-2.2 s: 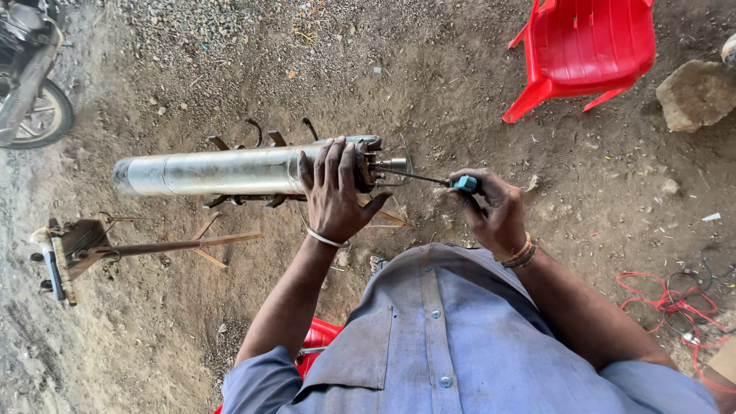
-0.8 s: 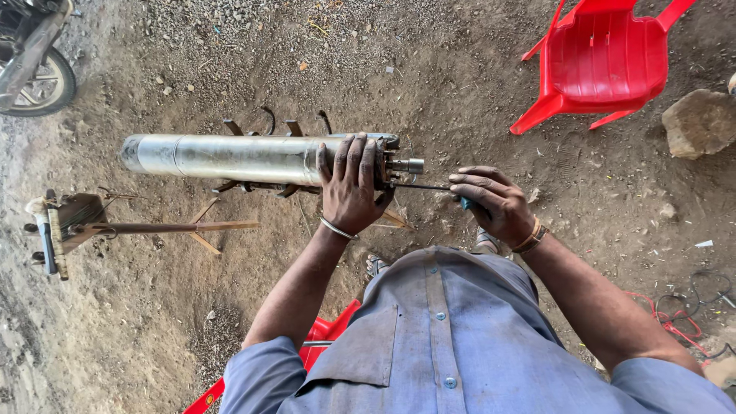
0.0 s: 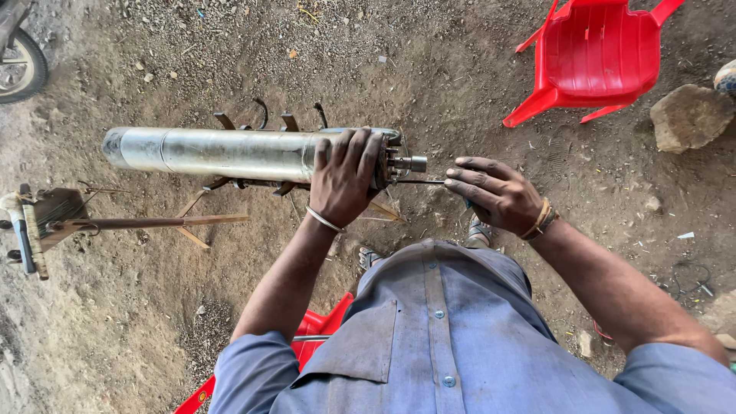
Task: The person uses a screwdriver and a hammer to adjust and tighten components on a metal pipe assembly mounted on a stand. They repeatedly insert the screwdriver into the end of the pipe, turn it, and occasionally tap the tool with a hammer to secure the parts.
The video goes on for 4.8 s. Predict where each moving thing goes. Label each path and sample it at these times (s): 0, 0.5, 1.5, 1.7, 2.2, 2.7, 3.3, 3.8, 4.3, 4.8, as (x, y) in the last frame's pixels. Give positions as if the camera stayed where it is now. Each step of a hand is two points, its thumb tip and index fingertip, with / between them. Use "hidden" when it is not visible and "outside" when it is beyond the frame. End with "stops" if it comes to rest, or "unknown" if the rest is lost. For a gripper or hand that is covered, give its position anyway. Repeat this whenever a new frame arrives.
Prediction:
teal T-handle driver: (460, 190) (452, 186) (471, 192) (473, 190) (475, 182) (496, 221) (354, 98) (352, 88) stops
steel cylindrical pump motor: (253, 154) (247, 149) (231, 138) (221, 138) (214, 151) (202, 159) (224, 167) (225, 162) stops
left hand: (385, 178)/(375, 133) (380, 158)/(376, 126) (379, 157)/(377, 123) (376, 153)/(374, 123) (377, 163)/(374, 130) (395, 231)/(366, 126) (333, 121)/(330, 129) (335, 113)/(334, 122) stops
right hand: (462, 193)/(447, 183) (449, 187)/(439, 174) (447, 184)/(446, 187) (444, 182)/(447, 191) (447, 178)/(448, 196) (464, 216)/(465, 210) (413, 152)/(417, 150) (400, 139)/(409, 158) (406, 135)/(417, 169) (416, 132)/(416, 166)

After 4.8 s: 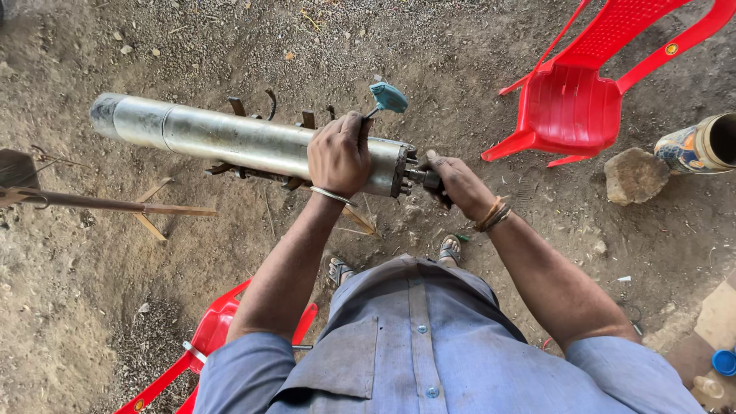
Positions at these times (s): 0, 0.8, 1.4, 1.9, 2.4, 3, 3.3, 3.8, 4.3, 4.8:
teal T-handle driver: (386, 99) (389, 101) (382, 109) (378, 115) (368, 216) outside outside outside outside outside
steel cylindrical pump motor: (253, 144) (247, 147) (227, 148) (260, 153) (267, 150) stops
small dark metal coupling: (432, 182) (405, 215) (418, 249) (510, 340) (576, 367) outside outside outside hidden hidden
left hand: (367, 119)/(360, 130) (369, 123)/(362, 130) (355, 131)/(351, 135) (363, 133)/(356, 149) (378, 228)/(383, 221) outside/(475, 409) outside outside outside outside
right hand: (434, 151)/(426, 182) (396, 215)/(407, 213) (416, 257)/(427, 254) (493, 332)/(500, 333) (561, 363)/(566, 358) outside outside outside outside outside

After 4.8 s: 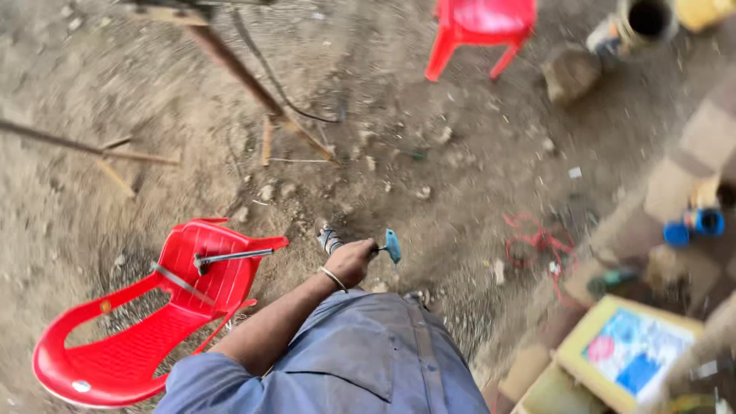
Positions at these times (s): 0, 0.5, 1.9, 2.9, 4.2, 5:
teal T-handle driver: (390, 246) (297, 146) outside outside outside outside
orange-handled pliers: (466, 359) (346, 169) (230, 35) (198, 4) outside outside
left hand: (377, 253)/(377, 250) (292, 162)/(293, 139) outside outside outside outside
right hand: (541, 342)/(548, 355) (315, 155)/(317, 165) outside outside outside outside

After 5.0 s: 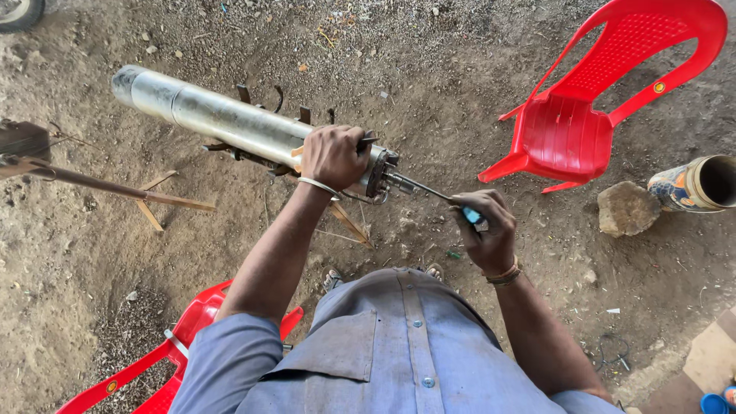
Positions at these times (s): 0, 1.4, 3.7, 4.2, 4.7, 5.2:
teal T-handle driver: (469, 213) (332, 248) (338, 293) (364, 281) (422, 229) (416, 203)
green-handled screwdriver: (453, 254) (453, 254) hidden (452, 223) (458, 196) hidden
orange-handled pliers: (304, 154) hidden hidden hidden (352, 213) (343, 205)
left hand: (366, 141)/(359, 146) (325, 254)/(331, 271) (340, 293)/(329, 298) (362, 285)/(365, 283) (410, 223)/(417, 190) (394, 202)/(404, 181)
right hand: (454, 209)/(456, 199) (404, 159)/(405, 186) (446, 257)/(451, 258) (442, 230)/(440, 221) (440, 205)/(436, 191) (402, 226)/(392, 217)

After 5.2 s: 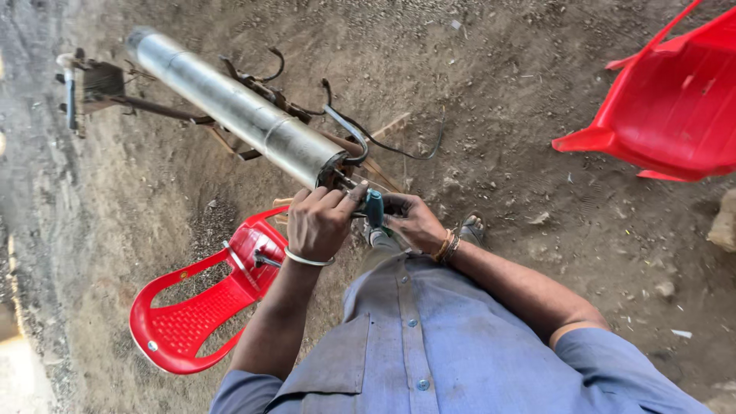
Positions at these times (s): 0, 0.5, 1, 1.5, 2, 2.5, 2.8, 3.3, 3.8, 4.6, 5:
teal T-handle driver: (374, 208) (372, 208) (383, 202) (369, 193) (350, 169) (351, 167) (353, 163) (353, 163) (345, 167) (325, 202) (378, 252)
steel cylindrical pump motor: (238, 110) (238, 110) (238, 110) (237, 102) (232, 100) (229, 100) (226, 100) (227, 100) (223, 102) stops
green-handled screwdriver: hidden hidden hidden (369, 226) (363, 215) (332, 229) (323, 228) (285, 241) (357, 156) (295, 190) (295, 190)
orange-handled pliers: (287, 205) (286, 195) (298, 188) (282, 188) (271, 185) (271, 184) (273, 180) (273, 179) (266, 182) (275, 217) (279, 234)
left hand: (350, 204)/(363, 183) (348, 199)/(363, 177) (360, 192)/(371, 168) (356, 196)/(350, 149) (349, 185)/(339, 138) (348, 182)/(341, 132) (349, 179)/(342, 129) (347, 172)/(343, 132) (339, 178)/(337, 141) (311, 195)/(300, 180) (346, 252)/(331, 237)
right hand: (377, 218)/(371, 206) (379, 208)/(374, 194) (385, 202)/(386, 185) (383, 212)/(383, 198) (383, 207)/(377, 205) (351, 233)/(372, 211) (344, 238)/(344, 213) (323, 226)/(345, 204) (403, 91)/(402, 122) (385, 176)/(399, 181) (365, 255)/(366, 240)

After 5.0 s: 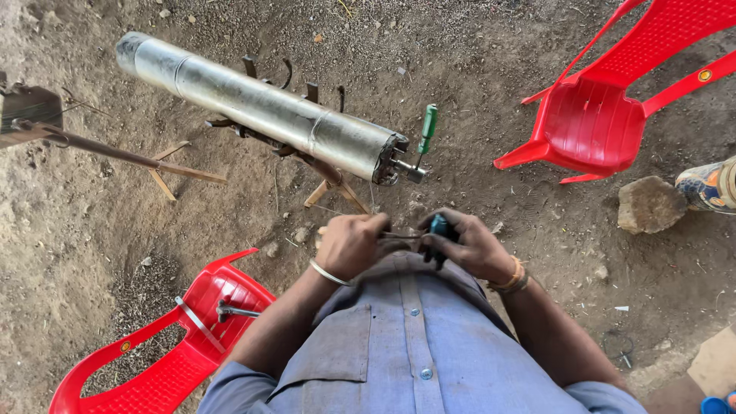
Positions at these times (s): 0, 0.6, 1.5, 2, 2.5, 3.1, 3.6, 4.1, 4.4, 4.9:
teal T-handle driver: (436, 236) (453, 213) (450, 215) (457, 213) (458, 213) (461, 207) (459, 207) (449, 202) stops
orange-handled pliers: (323, 236) (381, 241) (378, 218) (387, 221) (391, 221) (377, 250) (380, 213) (372, 207) (372, 203) (371, 192)
left hand: (400, 243)/(380, 232) (393, 189)/(398, 189) (361, 161)/(370, 174) (370, 161)/(378, 175) (372, 162)/(378, 173) (379, 199)/(379, 206) (390, 220)/(388, 225) (387, 192)/(387, 203) (388, 193)/(378, 206) (373, 186)/(380, 190)
right hand: (425, 240)/(420, 228) (443, 208)/(441, 205) (438, 211)/(427, 212) (435, 208)/(447, 224) (437, 210)/(443, 228) (439, 202)/(449, 221) (435, 201)/(447, 220) (426, 198)/(432, 215) stops

